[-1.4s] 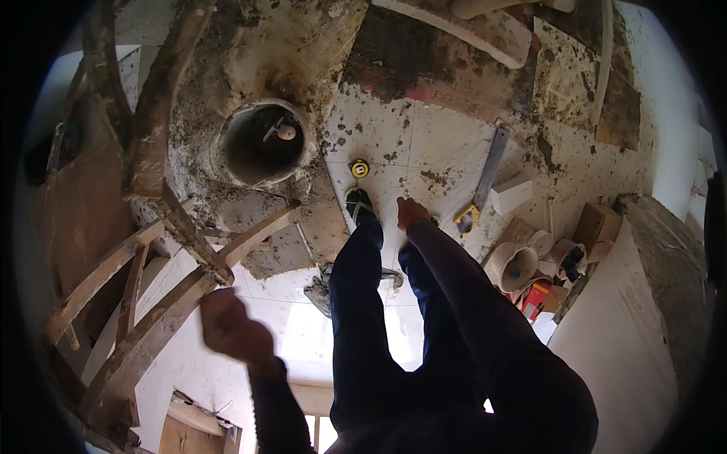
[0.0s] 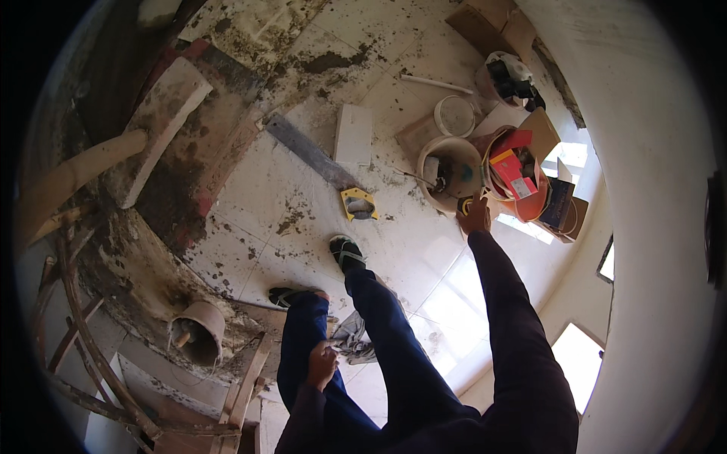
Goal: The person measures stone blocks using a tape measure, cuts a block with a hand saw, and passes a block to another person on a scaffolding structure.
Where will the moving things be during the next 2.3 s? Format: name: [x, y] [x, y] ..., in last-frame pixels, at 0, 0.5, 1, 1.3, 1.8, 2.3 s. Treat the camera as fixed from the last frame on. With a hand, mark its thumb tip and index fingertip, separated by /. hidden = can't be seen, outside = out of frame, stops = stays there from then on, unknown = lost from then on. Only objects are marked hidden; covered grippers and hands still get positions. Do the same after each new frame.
yellow and black tape measure: [465, 205] [460, 191] [457, 193] [453, 179] stops
left hand: [335, 351]/[336, 343] [331, 347]/[337, 343] [319, 350]/[324, 344] [319, 346]/[325, 342] [326, 322]/[341, 310] [216, 397]/[206, 387]
right hand: [458, 212]/[475, 190] [454, 203]/[465, 177] [449, 203]/[459, 178] [454, 202]/[462, 188] [323, 370]/[300, 338] [379, 233]/[390, 233]

